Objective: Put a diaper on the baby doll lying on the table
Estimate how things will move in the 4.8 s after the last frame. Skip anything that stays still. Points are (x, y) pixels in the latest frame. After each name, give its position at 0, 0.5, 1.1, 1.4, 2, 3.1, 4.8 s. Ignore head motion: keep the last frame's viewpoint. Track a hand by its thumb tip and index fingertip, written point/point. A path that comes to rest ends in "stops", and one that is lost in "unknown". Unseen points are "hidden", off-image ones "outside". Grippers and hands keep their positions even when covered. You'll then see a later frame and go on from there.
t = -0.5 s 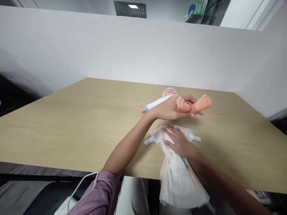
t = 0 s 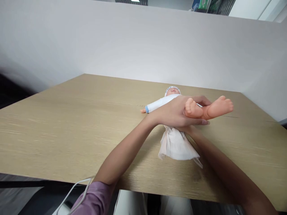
baby doll in white clothes: (176, 107) (181, 108) (183, 120) (180, 118) stops
white diaper with orange print: (176, 141) (177, 142) (180, 146) (180, 146) (180, 146) (180, 146) (174, 125)
left hand: (208, 123)/(212, 114) (207, 130)/(209, 118) (183, 159)/(188, 139) (161, 156)/(169, 144) (155, 156)/(168, 145) (152, 151)/(165, 143) (170, 112)/(166, 116)
right hand: (186, 120)/(182, 107) (185, 133)/(182, 128) (200, 144)/(194, 133) (201, 151)/(192, 150) (200, 152)/(192, 150) (200, 152)/(191, 150) (182, 111)/(183, 115)

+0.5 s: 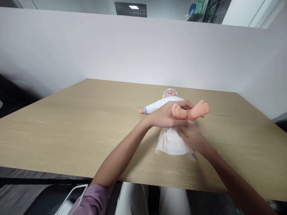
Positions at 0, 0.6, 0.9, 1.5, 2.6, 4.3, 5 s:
baby doll in white clothes: (173, 107) (176, 118) (175, 117) stops
white diaper with orange print: (173, 139) (174, 142) (174, 142) (174, 142) (174, 142) (170, 124) (172, 129)
left hand: (194, 125)/(197, 115) (176, 152)/(180, 135) (158, 152)/(165, 141) (153, 152)/(165, 142) (150, 148)/(162, 141) (166, 112)/(163, 116) (185, 120)/(183, 116)
right hand: (179, 130)/(177, 126) (192, 140)/(187, 130) (195, 147)/(187, 146) (194, 148)/(187, 147) (194, 148)/(187, 147) (178, 111)/(179, 115) (189, 125)/(193, 127)

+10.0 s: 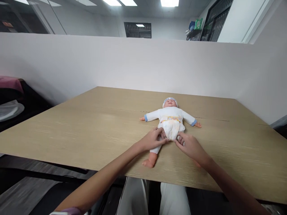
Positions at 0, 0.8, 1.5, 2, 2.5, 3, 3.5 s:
left hand: (169, 139)/(165, 139) (169, 138)/(168, 138) (168, 136)/(161, 131) (168, 133)/(167, 133) (169, 136)/(168, 135) (166, 129)/(162, 130) (156, 119)/(153, 113)
right hand: (176, 140)/(178, 143) (175, 142)/(175, 141) (177, 136)/(181, 135) (176, 135)/(177, 138) (174, 136)/(173, 138) (177, 134)/(179, 137) (188, 124)/(189, 117)

